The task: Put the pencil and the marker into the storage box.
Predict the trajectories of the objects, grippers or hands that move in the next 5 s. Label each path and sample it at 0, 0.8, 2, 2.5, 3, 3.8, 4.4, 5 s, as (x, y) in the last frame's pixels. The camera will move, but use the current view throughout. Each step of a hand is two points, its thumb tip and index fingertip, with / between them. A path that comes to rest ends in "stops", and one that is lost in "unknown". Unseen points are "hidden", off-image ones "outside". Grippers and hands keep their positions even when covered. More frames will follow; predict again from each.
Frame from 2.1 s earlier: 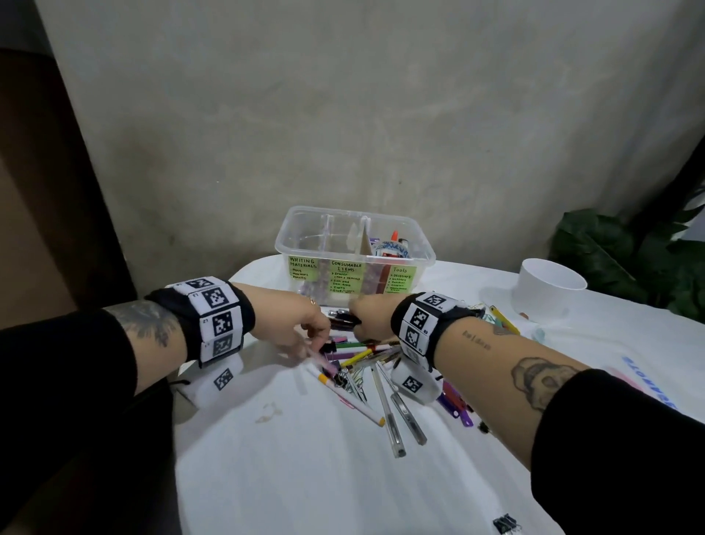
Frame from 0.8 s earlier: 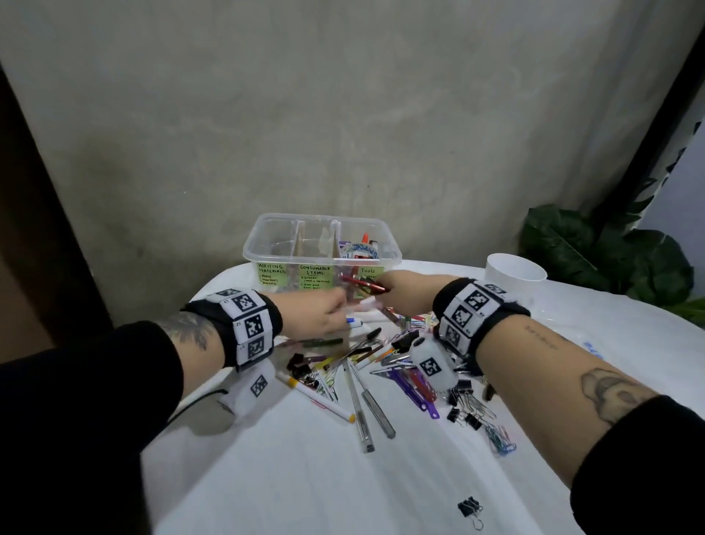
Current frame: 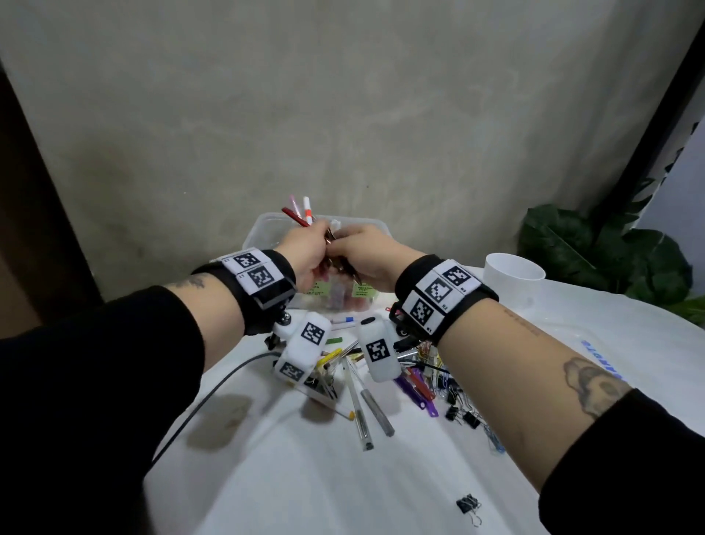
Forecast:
bunch of red, pink and white pens: (315, 228) (286, 208) hidden hidden hidden hidden hidden hidden
bunch of white markers with blue and black bands: (342, 322) (342, 322) (342, 322) (361, 318) (380, 315) (375, 282) (353, 249) (320, 215)
left hand: (327, 223)/(335, 236) (291, 215)/(284, 212) (332, 320)/(324, 324) (364, 320)/(364, 313) (367, 346)/(352, 335) (361, 283)/(371, 290) (366, 250)/(375, 252) (334, 222)/(343, 219)
right hand: (330, 255)/(324, 259) (343, 268)/(333, 264) (379, 318)/(366, 316) (384, 324)/(382, 315) (390, 342)/(394, 337) (390, 306)/(399, 303) (363, 271)/(346, 262) (323, 250)/(332, 204)

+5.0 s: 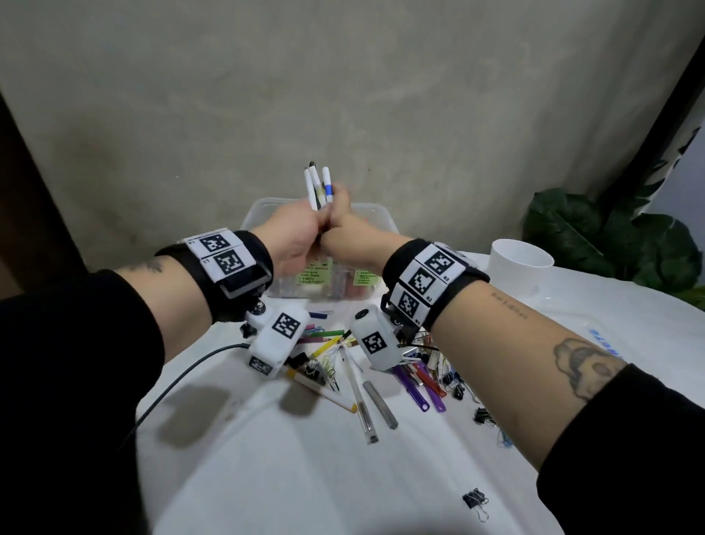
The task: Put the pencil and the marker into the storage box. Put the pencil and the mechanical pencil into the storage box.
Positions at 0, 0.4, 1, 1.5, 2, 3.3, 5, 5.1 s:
bunch of white markers with blue and black bands: (319, 199) (271, 186) hidden hidden hidden hidden hidden hidden
white marker with orange ends: (321, 389) (321, 389) (321, 389) (318, 386) (369, 312) (420, 278) hidden hidden
bunch of green, orange and white pens: hidden hidden hidden (472, 327) hidden hidden (494, 320) (496, 315)
left hand: (334, 207)/(344, 203) (278, 184)/(283, 184) (291, 213)/(292, 209) (307, 397)/(315, 376) (368, 326)/(360, 334) (416, 289)/(418, 294) (477, 300)/(467, 306) (479, 299)/(469, 302)
right hand: (323, 237)/(332, 188) (343, 255)/(337, 244) (331, 263)/(337, 250) (330, 410)/(345, 387) (399, 332)/(409, 338) (476, 332)/(482, 342) (509, 310)/(507, 316) (496, 320)/(503, 330)

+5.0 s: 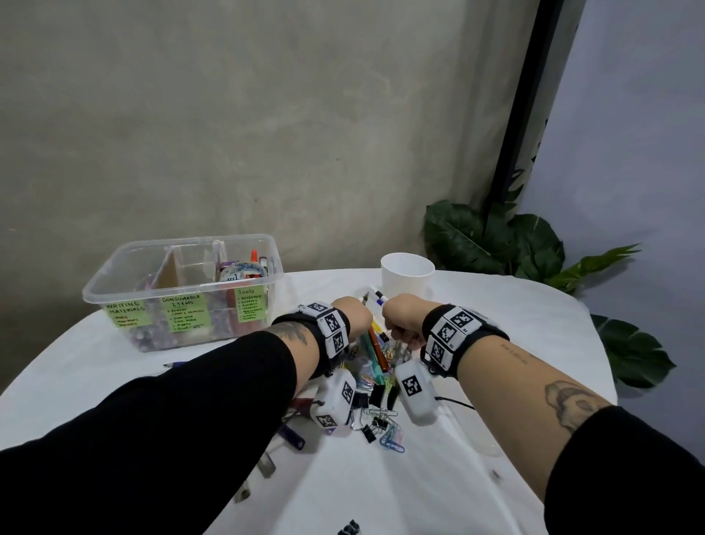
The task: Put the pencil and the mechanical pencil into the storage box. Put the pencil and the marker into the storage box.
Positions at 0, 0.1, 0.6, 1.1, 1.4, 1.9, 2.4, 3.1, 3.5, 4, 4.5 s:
bunch of green, orange and white pens: (376, 336) (377, 331) (365, 318) (277, 264) (196, 243) (115, 231) (145, 252) hidden hidden hidden hidden
left hand: (364, 318)/(359, 325) (365, 317)/(360, 320) (371, 309)/(358, 323) (287, 245)/(295, 263) (214, 218)/(229, 231) (137, 214)/(145, 221) (153, 270)/(153, 271) (178, 361)/(166, 360) (164, 376)/(158, 384) (176, 355)/(185, 356) (183, 347)/(178, 351)
right hand: (392, 323)/(391, 329) (383, 334)/(390, 343) (364, 314)/(373, 316) (292, 238)/(287, 258) (207, 219)/(205, 250) (154, 233)/(190, 234) (185, 276)/(212, 276) (232, 361)/(223, 365) (238, 378)/(227, 364) (245, 383)/(245, 376) (213, 346)/(217, 353)

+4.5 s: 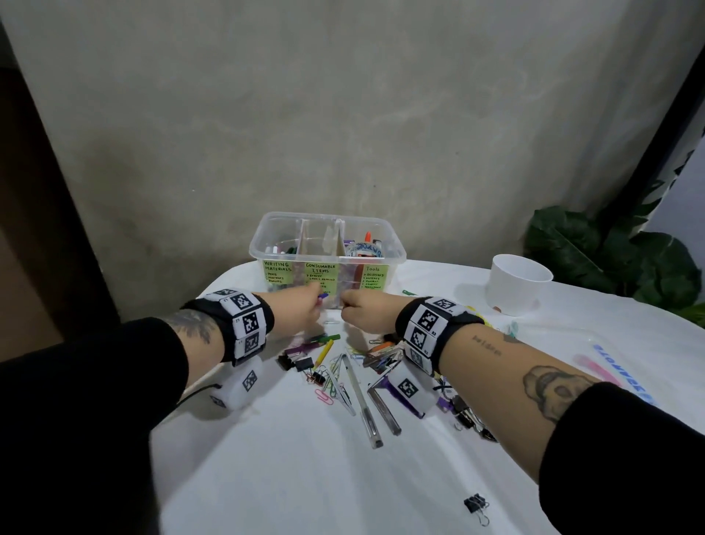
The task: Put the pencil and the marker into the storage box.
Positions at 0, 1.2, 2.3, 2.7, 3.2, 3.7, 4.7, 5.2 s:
bunch of short colored pencils: (314, 342) (331, 335) (328, 354) (318, 354) (320, 347) (313, 347) (290, 223) hidden
left hand: (318, 308)/(313, 310) (328, 348)/(309, 354) (362, 318)/(368, 361) (352, 335)/(352, 348) (344, 317)/(341, 335) (336, 317)/(333, 331) (295, 211)/(292, 229) (296, 232)/(280, 235)
right hand: (344, 312)/(346, 319) (368, 310)/(366, 316) (342, 351)/(339, 346) (333, 347)/(330, 343) (353, 326)/(350, 313) (355, 335)/(373, 337) (344, 270)/(351, 259) (350, 276)/(351, 257)

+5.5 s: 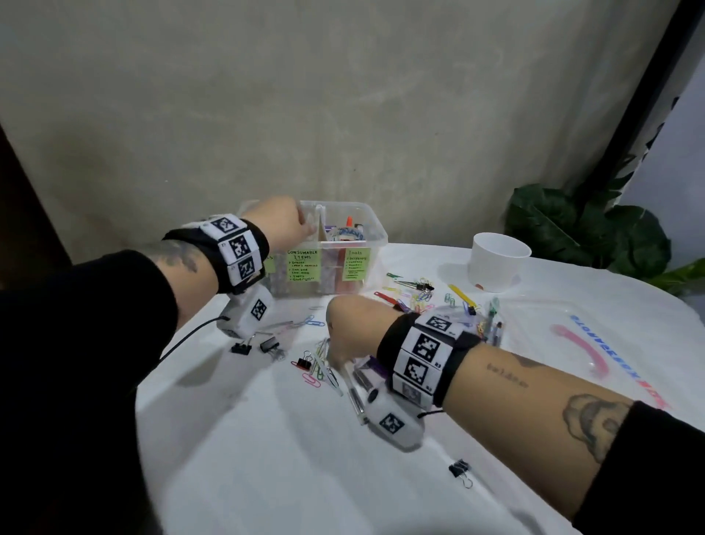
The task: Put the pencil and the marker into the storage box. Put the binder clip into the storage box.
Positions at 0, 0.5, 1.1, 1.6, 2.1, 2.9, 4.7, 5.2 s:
clear gray mechanical pencil: (351, 388) hidden hidden hidden hidden (429, 299) hidden hidden
white marker with green cap: (491, 314) (491, 314) (491, 314) (496, 317) (462, 292) (405, 252) hidden hidden
left hand: (312, 225)/(298, 233) (312, 247)/(319, 253) (460, 286)/(457, 283) (483, 335)/(477, 330) (436, 297)/(428, 306) (427, 247)/(440, 261) (274, 223)/(268, 227) (354, 385)/(363, 349)
right hand: (342, 349)/(342, 341) (353, 365)/(362, 366) (494, 341)/(505, 342) (497, 359)/(507, 351) (490, 348)/(499, 352) (402, 278)/(399, 278) (338, 272)/(337, 235) (409, 331)/(405, 319)

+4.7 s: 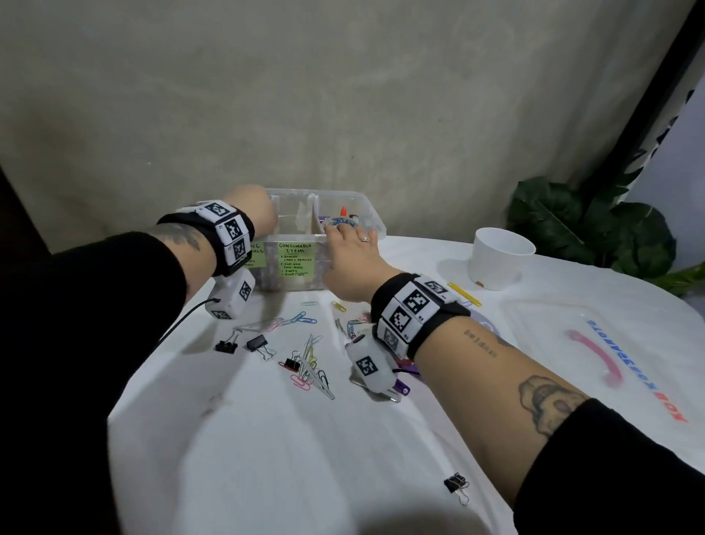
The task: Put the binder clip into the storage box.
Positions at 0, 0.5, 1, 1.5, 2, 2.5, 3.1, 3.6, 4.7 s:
large black binder clip: hidden (387, 315) (387, 315) (398, 312) (382, 287) (412, 300) (400, 304) (390, 308) hidden
black binder clip: hidden hidden (439, 385) (444, 373) (449, 362) hidden hidden (437, 292) hidden
purple paper fastener: (418, 373) (418, 373) (418, 373) (418, 373) hidden hidden (422, 369) (425, 277) (382, 319)
left hand: (264, 212)/(258, 216) (344, 390)/(355, 350) (368, 372)/(363, 361) (407, 334)/(401, 306) (395, 312)/(381, 284) (427, 316)/(427, 305) (427, 360)/(429, 349) (414, 280)/(408, 292) (395, 321)/(360, 307)
right hand: (331, 266)/(331, 227) (405, 332)/(401, 319) (445, 386)/(440, 370) (449, 377)/(442, 360) (449, 348)/(453, 352) (440, 393)/(436, 373) (424, 319)/(429, 309) (441, 292)/(439, 285) (386, 277)/(404, 293)

